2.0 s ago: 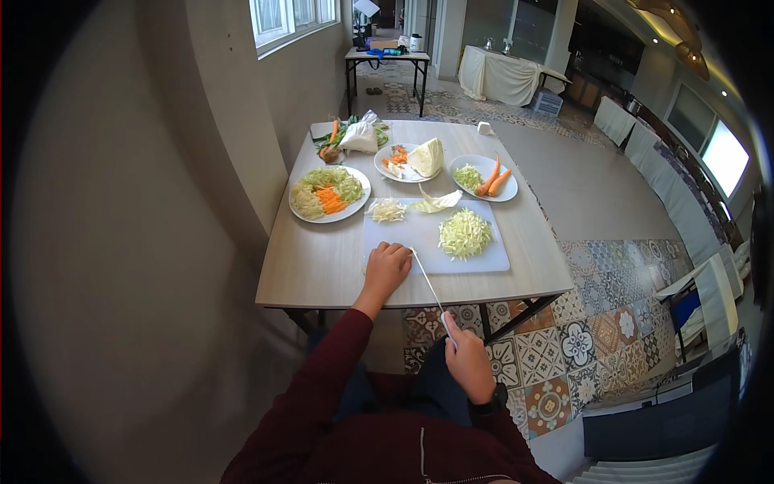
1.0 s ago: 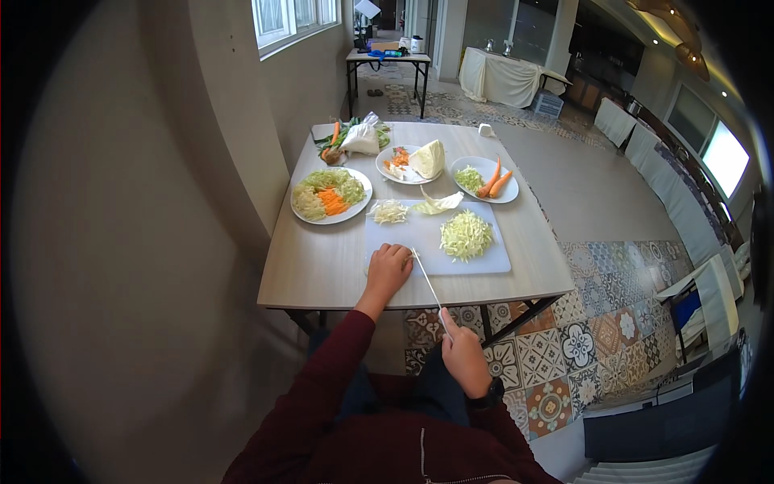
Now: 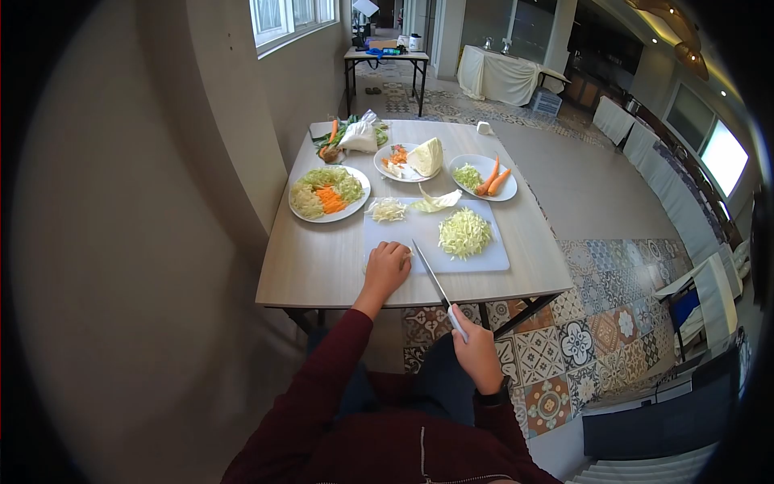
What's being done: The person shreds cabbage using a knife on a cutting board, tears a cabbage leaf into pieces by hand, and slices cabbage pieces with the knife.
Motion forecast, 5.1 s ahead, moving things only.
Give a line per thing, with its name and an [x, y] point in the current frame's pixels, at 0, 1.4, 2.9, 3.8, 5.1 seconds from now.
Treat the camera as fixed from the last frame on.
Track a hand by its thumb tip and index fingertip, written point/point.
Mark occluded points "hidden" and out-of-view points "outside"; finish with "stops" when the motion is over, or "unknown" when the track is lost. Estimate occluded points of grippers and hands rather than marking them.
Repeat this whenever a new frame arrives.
white-handled kitchen knife: [440, 290] [429, 296] [432, 290] [432, 287] [426, 278]
right hand: [456, 332]/[456, 304] [438, 342]/[439, 313] [446, 334]/[447, 305] [444, 331]/[446, 303] [433, 322]/[436, 295]

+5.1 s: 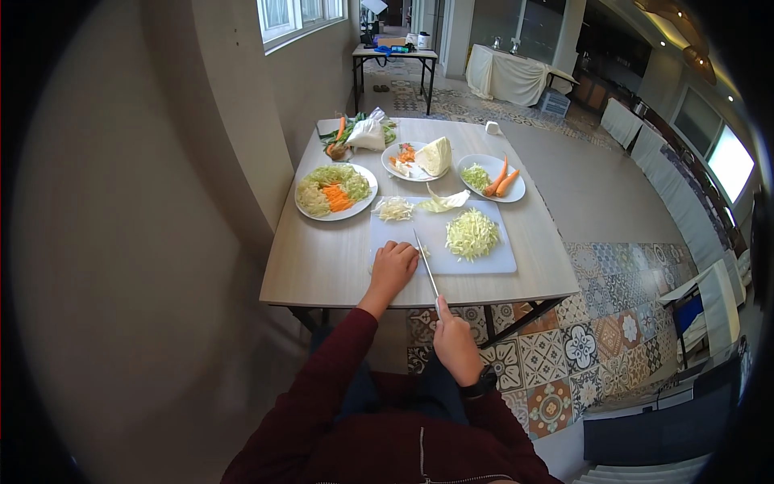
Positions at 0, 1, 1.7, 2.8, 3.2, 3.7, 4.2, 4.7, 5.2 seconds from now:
white-handled kitchen knife: [433, 280] [438, 285] [437, 285] [434, 292] [438, 306] [439, 290] stops
right hand: [438, 324]/[442, 297] [451, 327]/[452, 300] [449, 333]/[451, 303] [440, 330]/[441, 302] [443, 348]/[446, 319] [451, 333]/[453, 305] [452, 334]/[454, 304] [449, 336]/[452, 308] [447, 340]/[450, 311]

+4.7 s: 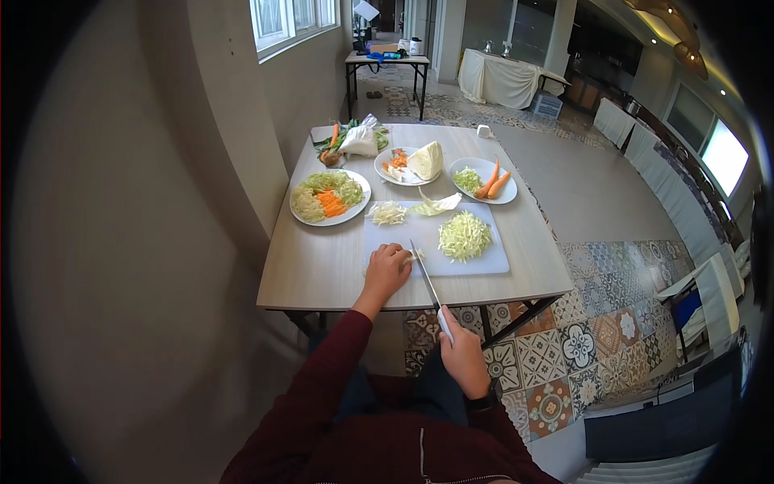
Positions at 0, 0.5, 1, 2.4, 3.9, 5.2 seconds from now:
white-handled kitchen knife: [432, 289] [430, 293] [428, 286] [462, 263] [434, 287] [438, 296]
right hand: [443, 336]/[445, 308] [441, 339]/[443, 311] [439, 329]/[439, 303] [478, 301]/[481, 279] [453, 328]/[449, 302] [454, 335]/[452, 309]

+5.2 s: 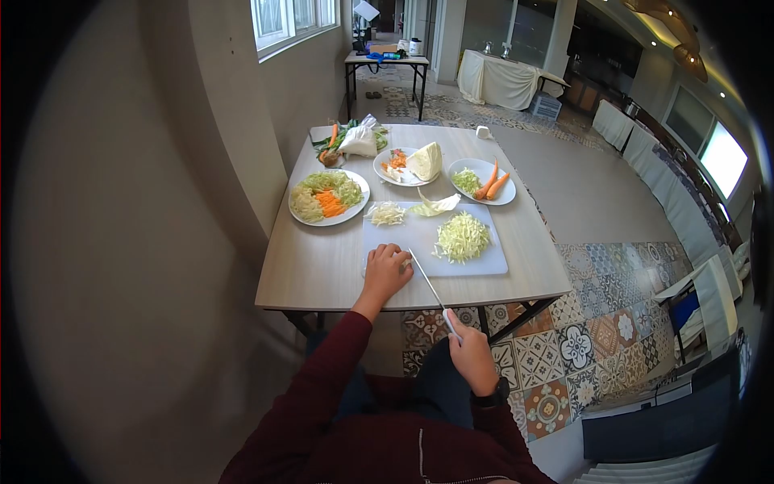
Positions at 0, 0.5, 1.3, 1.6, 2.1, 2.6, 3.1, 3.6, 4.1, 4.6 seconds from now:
white-handled kitchen knife: [437, 296] [438, 299] [437, 288] [433, 287] [429, 295] [428, 289] [430, 293] [447, 285] [444, 281] [439, 282]
right hand: [453, 336]/[451, 310] [454, 341]/[454, 317] [452, 330]/[455, 305] [449, 333]/[451, 307] [441, 341]/[443, 313] [441, 331]/[443, 307] [442, 333]/[441, 307] [459, 322]/[460, 295] [458, 324]/[459, 299] [451, 326]/[455, 299]

